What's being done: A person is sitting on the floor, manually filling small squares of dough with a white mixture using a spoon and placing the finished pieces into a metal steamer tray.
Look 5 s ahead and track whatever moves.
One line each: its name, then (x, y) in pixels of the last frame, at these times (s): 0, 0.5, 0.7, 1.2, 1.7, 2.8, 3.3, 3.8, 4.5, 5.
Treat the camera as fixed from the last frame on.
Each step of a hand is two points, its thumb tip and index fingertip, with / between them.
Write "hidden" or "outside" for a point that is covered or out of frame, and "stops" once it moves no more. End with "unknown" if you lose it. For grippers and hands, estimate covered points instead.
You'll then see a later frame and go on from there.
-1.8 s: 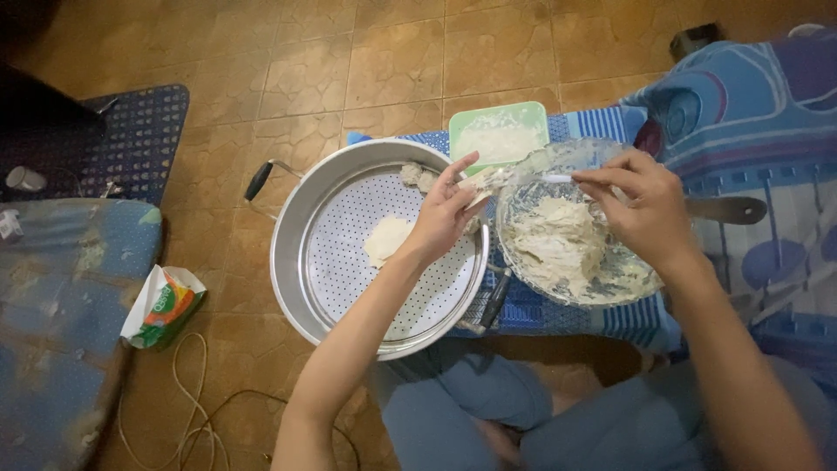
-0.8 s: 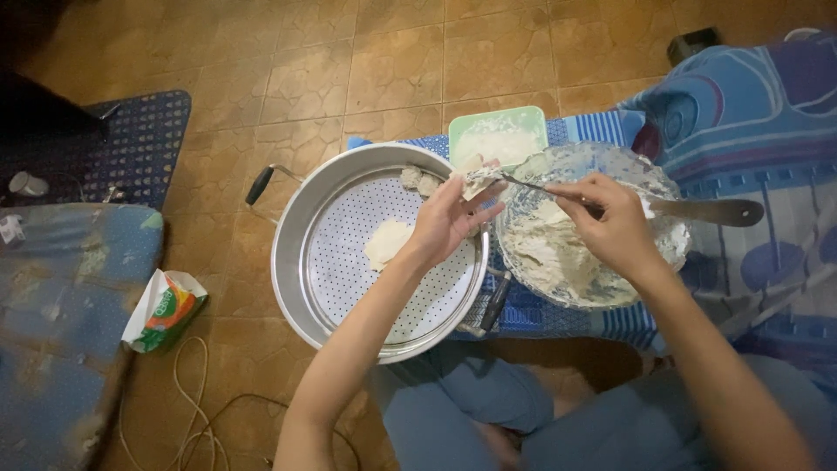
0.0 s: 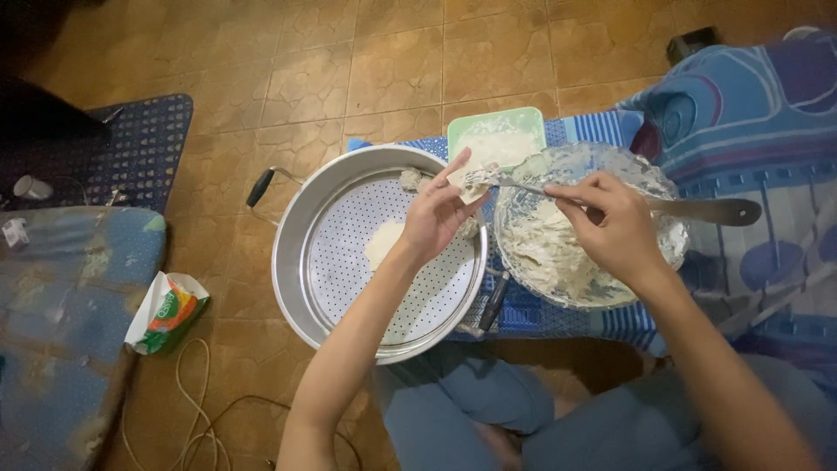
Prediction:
metal fork: (526, 187) (527, 190) (525, 193) (540, 181) (550, 185) (567, 164) (522, 194) (540, 181) (535, 180) (564, 160)
left hand: (458, 190)/(467, 148) (472, 194)/(465, 158) (475, 198)/(467, 162) (467, 198)/(471, 170) (460, 192)/(478, 162) (461, 187)/(455, 158) (451, 176)/(466, 156) (465, 188)/(472, 156) (467, 192)/(468, 165) (465, 194)/(465, 160)
right hand: (560, 198)/(549, 191) (560, 203)/(546, 193) (560, 204)/(546, 195) (581, 195)/(570, 184) (589, 198)/(576, 182) (600, 185)/(588, 167) (555, 203)/(541, 196) (571, 191)/(560, 181) (563, 192)/(554, 181) (594, 184)/(586, 165)

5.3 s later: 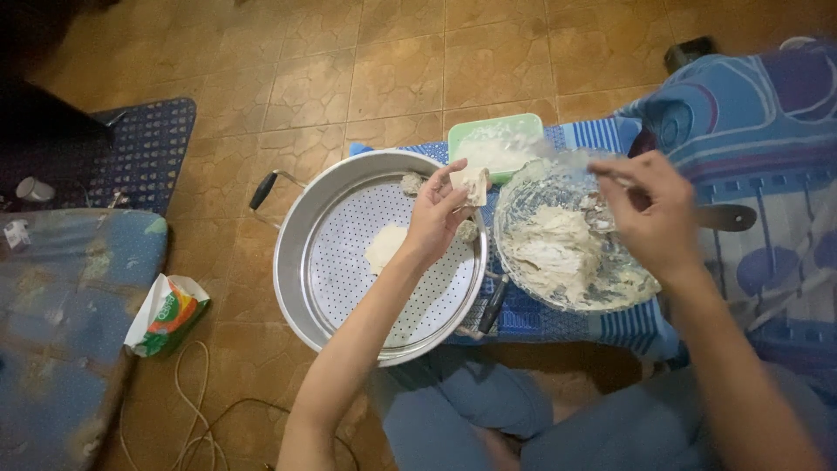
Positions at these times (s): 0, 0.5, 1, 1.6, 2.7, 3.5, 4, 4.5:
metal fork: (570, 161) (527, 193) (529, 194) (550, 178) (538, 186) (538, 185) (592, 216) (572, 238)
left hand: (465, 192)/(464, 161) (460, 184)/(471, 155) (449, 181)/(475, 160) (455, 183)/(469, 160) (461, 186)/(478, 164) (458, 185)/(474, 164) stops
right hand: (602, 181)/(592, 168) (563, 197)/(549, 197) (563, 197)/(553, 195) (582, 189)/(570, 177) (570, 191)/(560, 189) (568, 189)/(558, 189) (620, 215)/(623, 208) (582, 235)/(598, 234)

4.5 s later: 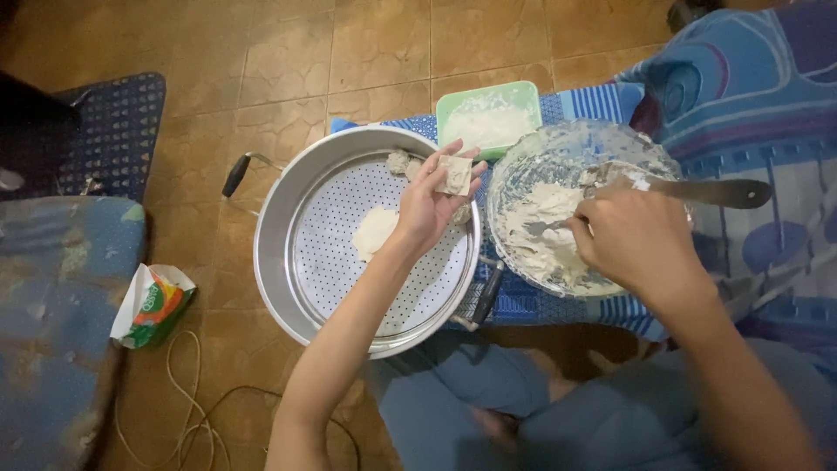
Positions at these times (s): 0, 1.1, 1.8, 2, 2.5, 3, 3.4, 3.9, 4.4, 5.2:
metal fork: (570, 222) (577, 214) (563, 206) (574, 191) (538, 178) (536, 194) (542, 192) (556, 182) (564, 170) (528, 173)
dough square with white filling: (454, 175) (451, 175) (454, 178) (454, 178) (471, 191) (480, 212) (484, 211) (483, 206) (476, 199) (465, 186)
left hand: (443, 165)/(459, 143) (439, 164)/(457, 143) (445, 168)/(462, 146) (445, 167)/(464, 146) (458, 180)/(485, 164) (467, 192)/(504, 193) (486, 216)/(508, 190) (480, 210)/(497, 187) (473, 199)/(487, 188) (463, 185)/(474, 157)
right hand: (582, 219)/(598, 217) (587, 212)/(598, 211) (580, 205)/(586, 198) (597, 190)/(608, 187) (571, 188)/(566, 180) (567, 197)/(562, 191) (570, 191)/(566, 185) (595, 184)/(585, 174) (602, 175)/(595, 166) (562, 176)/(554, 168)

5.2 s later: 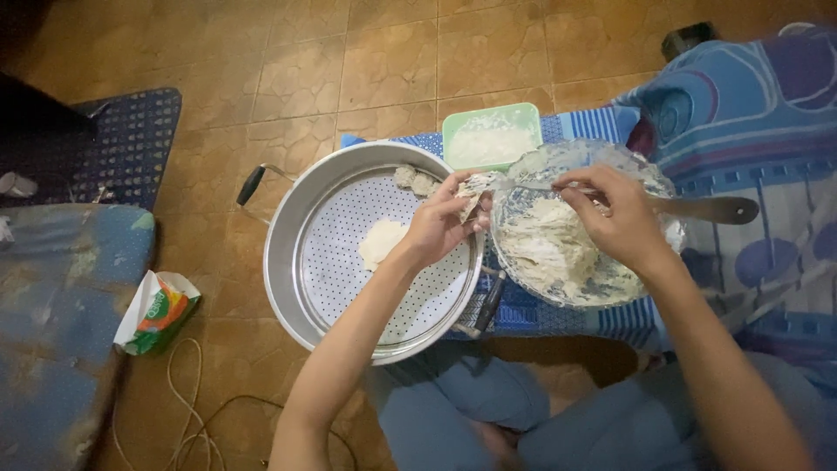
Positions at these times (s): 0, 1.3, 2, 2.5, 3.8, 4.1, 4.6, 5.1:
metal fork: (532, 184) (565, 159) (536, 186) (542, 180) (542, 180) (550, 170) (520, 193) (535, 181)
dough square with white filling: (471, 196) (468, 190) (469, 192) (465, 191) (464, 186) stops
left hand: (469, 194)/(481, 168) (461, 185)/(475, 158) (458, 170)/(482, 154) (471, 191)/(467, 152) (458, 183)/(473, 164) (456, 179)/(466, 160) (454, 176)/(466, 156) (452, 176)/(457, 144)
right hand: (565, 188)/(558, 180) (599, 176)/(594, 165) (564, 187)/(558, 182) (574, 182)/(568, 174) (574, 184)/(569, 178) (580, 176)/(573, 172) (546, 194)/(539, 192) (565, 188)/(562, 181)

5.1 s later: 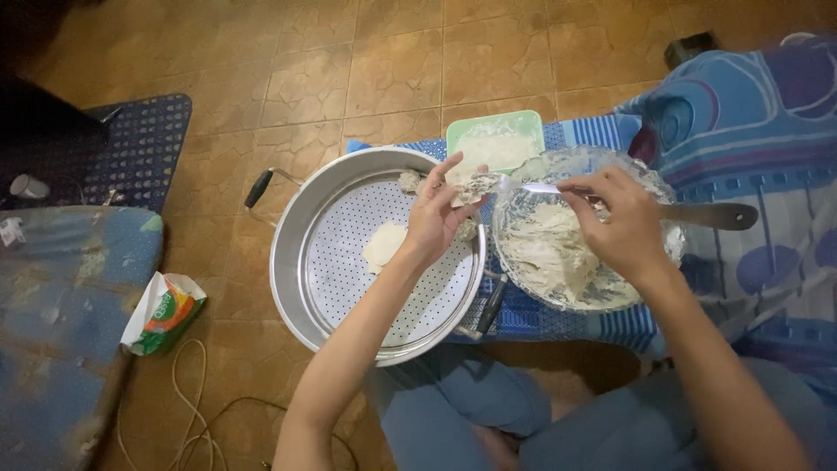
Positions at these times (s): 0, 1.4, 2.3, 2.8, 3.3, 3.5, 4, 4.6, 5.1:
metal fork: (536, 187) (539, 189) (537, 191) (553, 186) (581, 230) (567, 228) (561, 230) (569, 222) (578, 239)
left hand: (454, 182)/(459, 151) (456, 187)/(461, 160) (452, 196)/(452, 167) (444, 179)/(458, 164) (437, 178)/(455, 169) (445, 179)/(459, 168) (459, 187)/(465, 169) stops
right hand: (566, 194)/(562, 187) (568, 190)/(564, 184) (569, 191)/(562, 187) (575, 185)/(575, 184) (591, 224)/(600, 223) (570, 220)/(579, 224) (562, 223)/(576, 229) (570, 222)/(579, 215) (580, 231)/(597, 230)

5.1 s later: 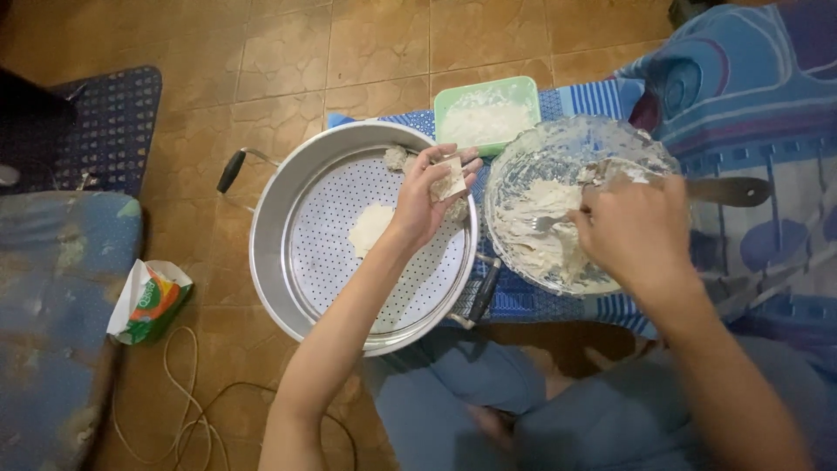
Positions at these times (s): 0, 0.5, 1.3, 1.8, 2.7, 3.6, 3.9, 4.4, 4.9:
metal fork: (575, 217) (570, 236) (565, 216) (594, 219) (576, 196) (508, 178) (507, 180) (511, 177) (521, 164)
dough square with white filling: (447, 178) (448, 178) (447, 178) (447, 179) (448, 180) (450, 168) (445, 172) (441, 168) (436, 162)
left hand: (444, 169)/(450, 147) (446, 166)/(453, 146) (443, 170)/(450, 147) (444, 170)/(450, 148) (450, 167)/(453, 143) (467, 176)/(459, 134) (458, 170)/(452, 134) (447, 163)/(445, 133) (437, 161)/(437, 128)
right hand: (578, 209)/(596, 207) (590, 234)/(590, 237) (576, 217)/(593, 214) (606, 208)/(625, 209) (587, 190)/(599, 198) (540, 193)/(518, 180) (541, 191)/(517, 179) (548, 186)/(524, 178) (560, 178)/(541, 166)

